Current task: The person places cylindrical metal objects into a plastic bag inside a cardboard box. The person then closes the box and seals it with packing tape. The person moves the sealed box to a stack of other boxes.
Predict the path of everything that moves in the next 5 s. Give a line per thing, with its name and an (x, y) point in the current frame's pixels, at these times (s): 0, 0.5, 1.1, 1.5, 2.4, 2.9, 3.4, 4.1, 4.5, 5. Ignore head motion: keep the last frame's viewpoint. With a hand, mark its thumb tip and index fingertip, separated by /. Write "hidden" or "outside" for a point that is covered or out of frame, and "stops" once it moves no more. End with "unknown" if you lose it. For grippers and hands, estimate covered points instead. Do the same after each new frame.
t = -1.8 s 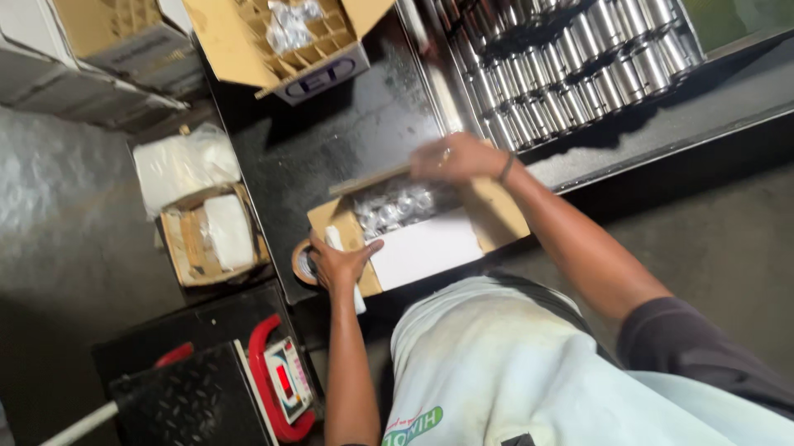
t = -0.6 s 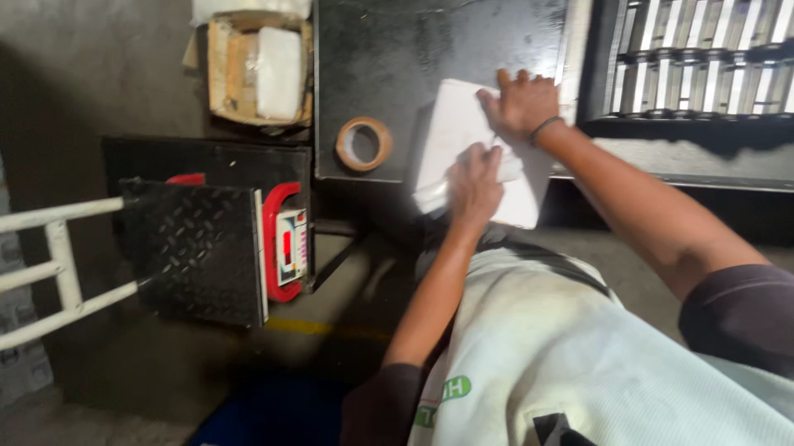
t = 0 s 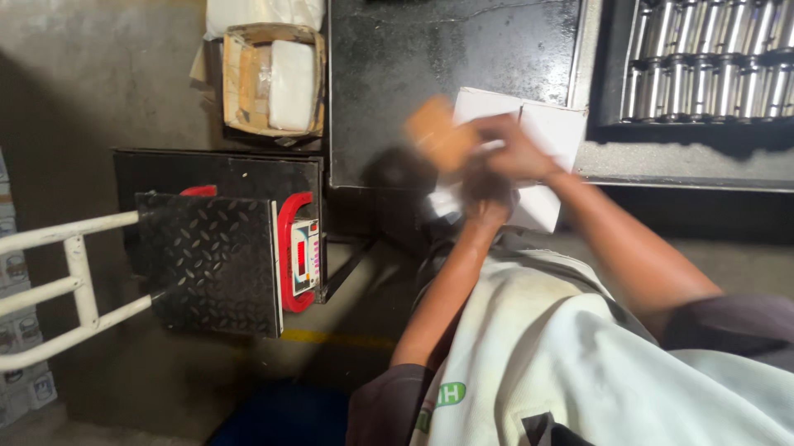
white cardboard box: (515, 159) (503, 159) (505, 158) (505, 162) (499, 166) (509, 157) (509, 157) (519, 163) (455, 172) (253, 230)
brown packing tape roll: (440, 134) (531, 148) (533, 146) (520, 150) (468, 256) (486, 249) (473, 238) (371, 155) stops
bundle of plastic bags: (447, 201) (474, 196) (473, 192) (470, 196) (470, 250) (462, 254) (397, 271) (462, 245) (433, 244) (356, 294)
left hand: (521, 179)/(505, 153) (525, 186)/(516, 159) (511, 169)/(506, 149) (530, 184)/(494, 165) (487, 243)/(472, 239) (495, 238)/(492, 228) (417, 249)/(410, 239) (463, 205)/(461, 209) (449, 242)/(439, 228) (286, 293)/(276, 292)
right hand: (474, 157)/(459, 139) (548, 176)/(570, 131) (543, 167)/(551, 132) (515, 82)/(525, 71) (460, 117)/(484, 107) (483, 242)/(483, 232) (457, 254)/(468, 245) (585, 104)/(585, 102) (482, 76)/(465, 87) (209, 155)/(212, 166)

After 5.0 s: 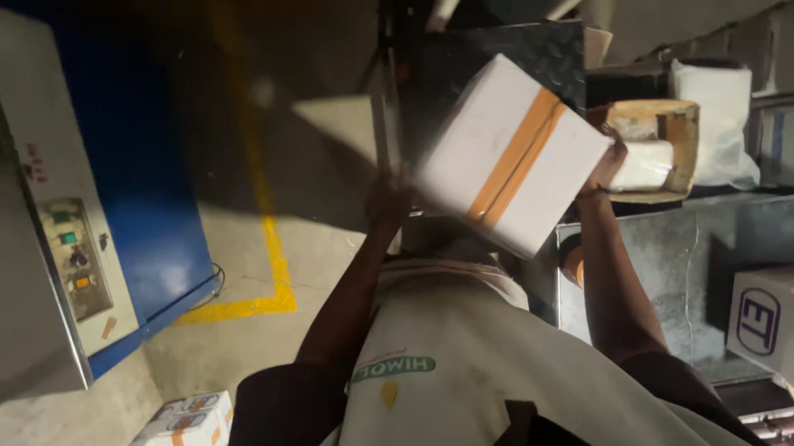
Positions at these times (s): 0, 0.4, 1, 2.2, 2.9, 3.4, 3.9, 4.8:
white cardboard box: (511, 155) (506, 152) (520, 152) outside outside outside outside hidden
bundle of plastic bags: (420, 247) (364, 185) (412, 161) outside outside outside outside (325, 387)
left hand: (413, 173)/(404, 154) (373, 144)/(379, 150) (426, 152)/(408, 125) outside outside outside outside (351, 379)/(348, 375)
right hand: (609, 121)/(591, 118) (611, 157)/(601, 161) (566, 112)/(553, 110) outside outside outside outside outside

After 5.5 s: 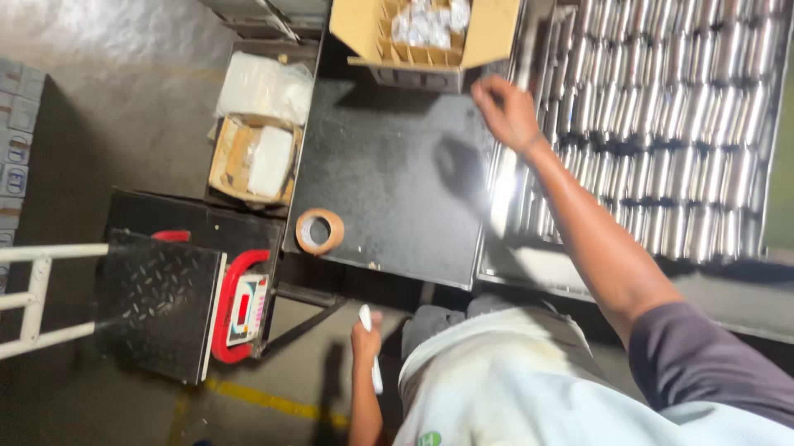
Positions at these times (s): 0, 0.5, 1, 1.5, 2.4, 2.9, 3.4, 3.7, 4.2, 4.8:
cardboard box with dividers: (424, 35) (430, 45) (443, 200) (464, 214) (461, 198) stops
bundle of plastic bags: (371, 347) (388, 298) (370, 251) (400, 269) (400, 247) (414, 253) (490, 237) (478, 222) (492, 220) (434, 244)
metal cylinder: hidden hidden hidden hidden hidden hidden hidden hidden (610, 218) (485, 260)
clear plastic bag: hidden hidden hidden hidden hidden hidden (489, 274) (512, 232) (532, 214) (482, 248)
left hand: (379, 307)/(378, 308) (396, 289)/(392, 281) (396, 232)/(386, 216) (423, 251)/(413, 242) (422, 245)/(424, 236) (419, 235)/(429, 225) (507, 237)/(504, 236) (494, 224)/(487, 222) (512, 218)/(508, 216) (454, 215)/(460, 217)
right hand: (472, 93)/(475, 91) (443, 123)/(451, 91) (476, 273)/(485, 253) (502, 285)/(512, 265) (426, 190)/(445, 176) (436, 239)/(440, 233) (515, 245)/(520, 222) (602, 244)/(637, 217) (632, 222)/(614, 230) (497, 258)/(495, 229)

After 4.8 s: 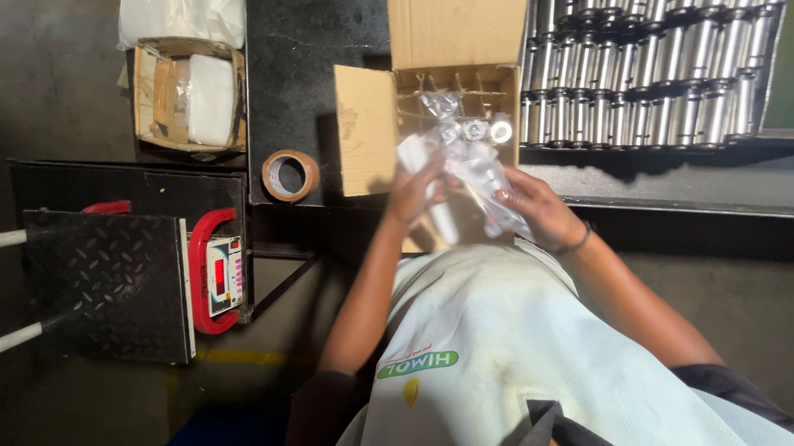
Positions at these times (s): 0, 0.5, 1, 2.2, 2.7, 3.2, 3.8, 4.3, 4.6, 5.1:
bundle of plastic bags: (427, 188) (400, 206) (415, 187) (465, 155) (389, 222) (445, 194) (440, 157) (489, 179) (390, 205) (390, 211)
metal cylinder: (486, 198) (442, 184) hidden hidden hidden hidden hidden hidden hidden hidden
metal cylinder: hidden hidden hidden (510, 156) (413, 175) hidden hidden hidden hidden hidden
metal cylinder: hidden hidden hidden hidden hidden hidden (684, 61) (503, 165) (426, 170) (414, 156)
clear plastic bag: (481, 186) (442, 181) hidden hidden hidden hidden hidden hidden hidden hidden
clear plastic bag: hidden hidden hidden hidden hidden (468, 166) (478, 151) (450, 151) (421, 167) (414, 156)
left hand: (447, 153)/(451, 154) (428, 185)/(415, 162) (415, 164)/(417, 148) (486, 155)/(483, 144) (378, 181)/(381, 184) (432, 166)/(443, 160) (463, 155)/(455, 148) (485, 168)/(487, 155) (388, 167)/(393, 173) (400, 182)/(403, 170)
right hand: (502, 195)/(495, 164) (443, 210)/(441, 166) (444, 184)/(450, 173) (528, 165)/(520, 150) (426, 195)/(411, 164) (468, 151)/(473, 151) (615, 86)/(659, 72) (508, 177)/(506, 161) (434, 170)/(426, 156) (410, 164)/(404, 143)

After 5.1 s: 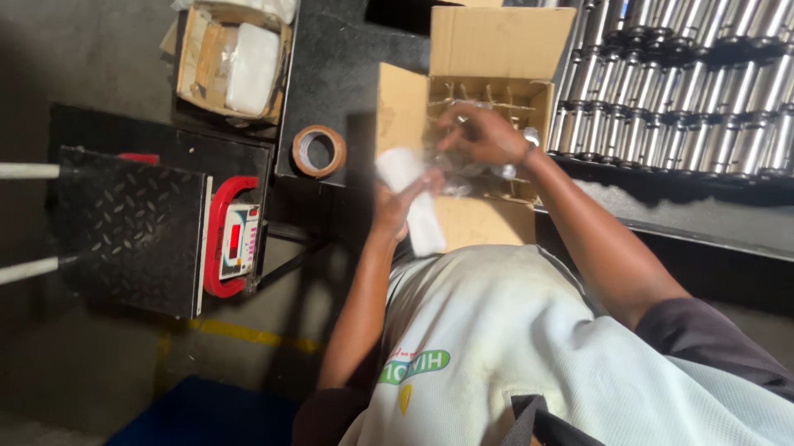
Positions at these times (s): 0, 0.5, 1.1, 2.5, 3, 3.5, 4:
cardboard box with dividers: (486, 139) (486, 139) (486, 139) (486, 139) (486, 139) (485, 140) (478, 153)
bundle of plastic bags: (412, 201) (493, 176) (497, 150) (424, 213) (430, 206) (393, 219) (403, 207)
metal cylinder: hidden hidden hidden (446, 133) (446, 151) hidden hidden
left hand: (426, 173)/(431, 162) (494, 148)/(501, 138) (521, 159)/(506, 154) (427, 174)/(429, 175) (437, 170)/(438, 176) (435, 205)/(394, 161) (437, 196)/(416, 166)
right hand: (439, 156)/(436, 135) (522, 164)/(528, 154) (606, 145)/(638, 112) (446, 130)/(442, 117) (450, 148)/(448, 132) (492, 154)/(512, 136) (510, 229)/(520, 212)

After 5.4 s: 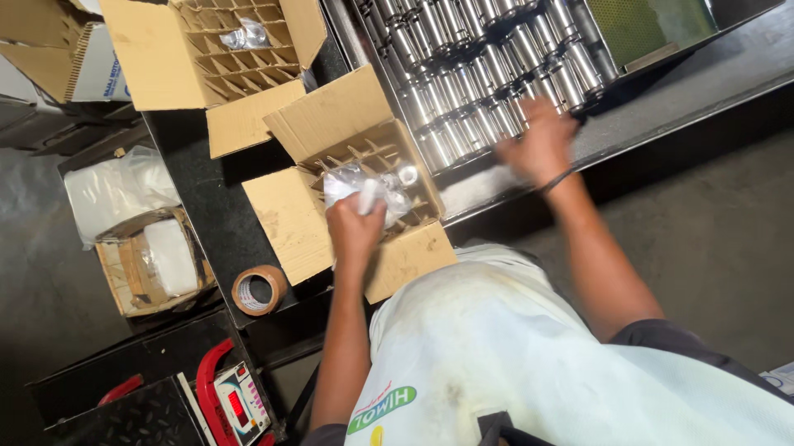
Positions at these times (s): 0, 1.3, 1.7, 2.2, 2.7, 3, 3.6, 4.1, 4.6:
bundle of plastic bags: (367, 201) (357, 260) (357, 261) (357, 257) (375, 214) (355, 215) (387, 205) (356, 268) (354, 262)
metal cylinder: hidden hidden hidden hidden hidden hidden (416, 193) (341, 190) (344, 182)
clear plastic bag: hidden hidden hidden hidden (415, 202) (390, 197) (388, 186) (339, 191) (342, 185)
left hand: (392, 202)/(388, 199) (344, 225)/(348, 227) (344, 227)/(347, 230) (351, 235)/(357, 224) (398, 196)/(395, 196) (380, 204)/(371, 208) (394, 205)/(388, 190) (338, 234)/(342, 236) (349, 238)/(345, 228)
right hand: (500, 143)/(522, 105) (350, 168)/(347, 155) (353, 164)/(354, 148) (365, 151)/(371, 144) (426, 195)/(428, 182) (446, 147)/(457, 114) (432, 198)/(423, 188) (340, 203)/(335, 185) (343, 204)/(337, 189)

